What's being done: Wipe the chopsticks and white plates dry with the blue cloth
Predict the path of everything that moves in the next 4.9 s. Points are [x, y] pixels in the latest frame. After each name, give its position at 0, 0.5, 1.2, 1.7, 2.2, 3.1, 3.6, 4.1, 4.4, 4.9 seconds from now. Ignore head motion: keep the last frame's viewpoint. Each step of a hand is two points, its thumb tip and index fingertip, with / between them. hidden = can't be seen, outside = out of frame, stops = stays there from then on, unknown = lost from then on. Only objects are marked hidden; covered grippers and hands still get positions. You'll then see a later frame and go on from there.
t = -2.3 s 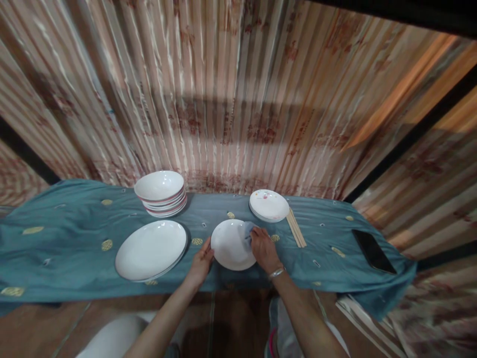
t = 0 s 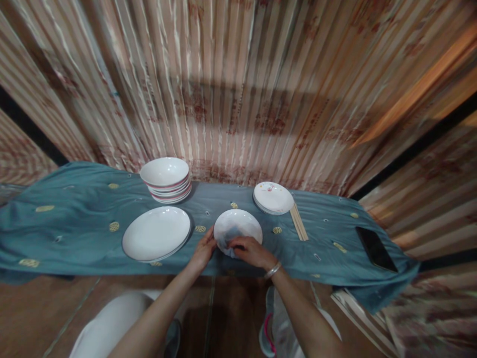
small white plate: [238, 232] [238, 233] [238, 234] [238, 232] [239, 232] [240, 230] [245, 232] [247, 227] [243, 228] [237, 229]
blue cloth: [230, 242] [244, 235] [241, 222] [227, 229] [238, 254] [270, 224] [257, 219] [234, 218] [243, 210] [249, 216]
left hand: [219, 241]/[221, 223] [220, 241]/[221, 223] [220, 240]/[220, 223] [220, 240]/[220, 223] [220, 241]/[220, 223] [241, 253]/[249, 253] [236, 228]/[236, 227] [229, 222]/[233, 220] [228, 219]/[233, 219] [221, 224]/[224, 220]
right hand: [235, 250]/[226, 251] [249, 242]/[245, 245] [239, 233]/[233, 225] [229, 244]/[219, 237] [246, 260]/[233, 258] [277, 228]/[275, 223] [265, 231]/[259, 221] [233, 222]/[233, 206] [242, 217]/[243, 201] [252, 223]/[254, 208]

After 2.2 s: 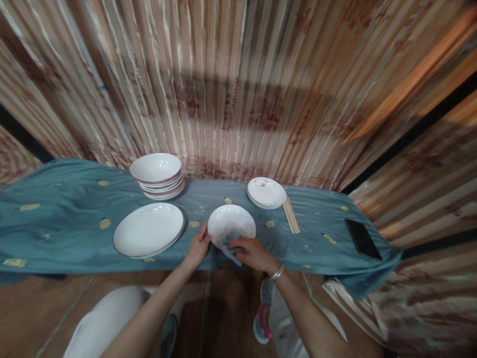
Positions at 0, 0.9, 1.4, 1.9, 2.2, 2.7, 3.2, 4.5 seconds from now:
blue cloth: [231, 248] [261, 218] [248, 213] [226, 213] [235, 205] [242, 211] [238, 230] [230, 218]
left hand: [213, 236]/[213, 219] [233, 247]/[241, 247] [228, 222]/[228, 221] [221, 217]/[226, 215] [220, 214]/[225, 214] [214, 219]/[217, 216] [209, 221]/[214, 218] [212, 219]/[218, 215]
right hand: [238, 254]/[226, 252] [268, 221]/[267, 217] [256, 225]/[250, 214] [225, 216]/[225, 201] [234, 212]/[236, 196] [244, 217]/[247, 203] [239, 240]/[241, 222] [229, 229]/[230, 212]

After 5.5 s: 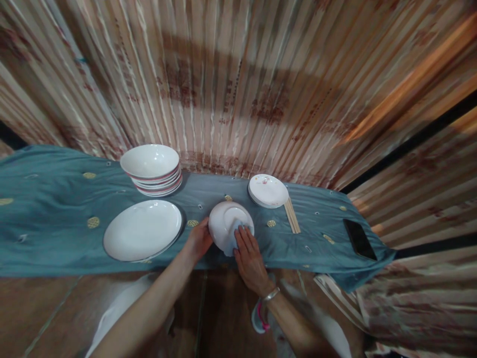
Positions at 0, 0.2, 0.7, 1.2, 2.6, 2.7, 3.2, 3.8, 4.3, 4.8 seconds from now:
blue cloth: [233, 237] [228, 237] [217, 228] [215, 215] [247, 236] [246, 240] [229, 249] [220, 236] [217, 224] [224, 215]
left hand: [210, 217]/[216, 216] [210, 217]/[219, 214] [209, 218]/[218, 215] [218, 220]/[220, 216] [217, 219]/[218, 218] [217, 218]/[217, 218] [215, 219]/[217, 216] [216, 219]/[219, 219] [219, 222]/[219, 219] [220, 220]/[220, 220]
right hand: [238, 250]/[236, 231] [232, 250]/[226, 233] [221, 244]/[215, 226] [218, 222]/[214, 208] [247, 246]/[254, 231] [244, 251]/[254, 235] [226, 261]/[239, 242] [221, 251]/[221, 230] [218, 230]/[219, 213] [228, 215]/[228, 203]

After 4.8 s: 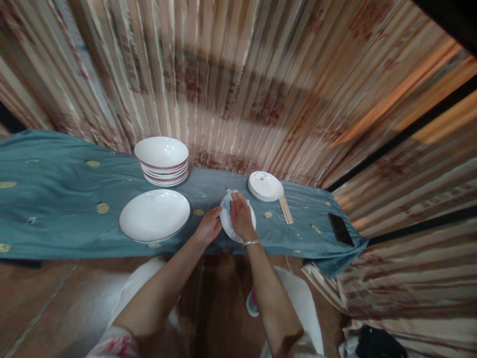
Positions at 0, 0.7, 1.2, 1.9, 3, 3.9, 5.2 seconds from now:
blue cloth: [228, 204] [243, 207] [246, 218] [225, 218] [234, 198] [251, 222] hidden
left hand: [226, 208]/[226, 208] [226, 207]/[226, 208] [226, 207]/[226, 208] [223, 206]/[224, 207] [228, 206]/[228, 209] [227, 207]/[227, 209] [249, 235]/[258, 239]
right hand: [232, 204]/[232, 194] [247, 208]/[247, 200] [249, 224]/[250, 213] [229, 231]/[226, 212] [239, 196]/[233, 195] [255, 226]/[255, 220] [239, 239]/[233, 235]

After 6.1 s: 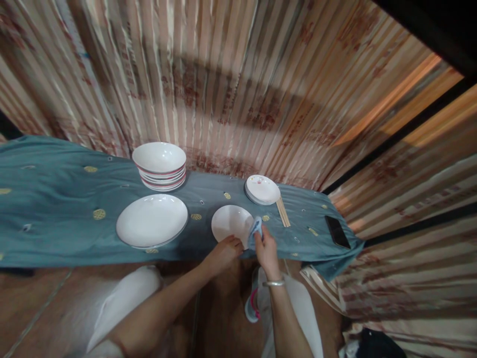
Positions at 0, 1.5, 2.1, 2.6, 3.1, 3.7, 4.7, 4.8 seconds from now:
blue cloth: [256, 229] [222, 211] [208, 218] [207, 230] [218, 241] [236, 247] [251, 223] [250, 220]
left hand: [242, 252]/[242, 255] [204, 219]/[212, 217] stops
right hand: [257, 231]/[254, 224] [226, 209]/[226, 205] [214, 219]/[213, 210] [214, 235]/[210, 222] [227, 254]/[220, 235] [244, 255]/[238, 238] [255, 227]/[252, 218] [254, 225]/[251, 215]

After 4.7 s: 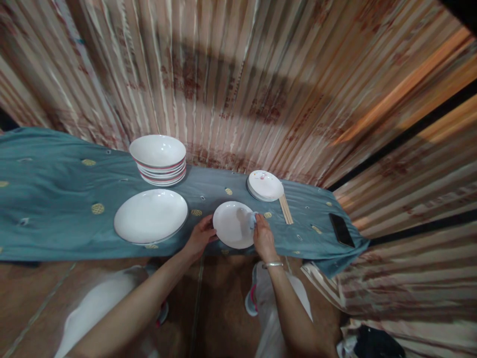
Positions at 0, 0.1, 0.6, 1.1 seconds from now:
blue cloth: [253, 220] [252, 217] [260, 213] [270, 229]
left hand: [219, 230]/[218, 217] [219, 230]/[218, 217] [219, 227]/[218, 214] [225, 221]/[223, 211]
right hand: [257, 224]/[254, 214] [256, 221]/[253, 212] [264, 216]/[258, 213] [271, 217]/[275, 232]

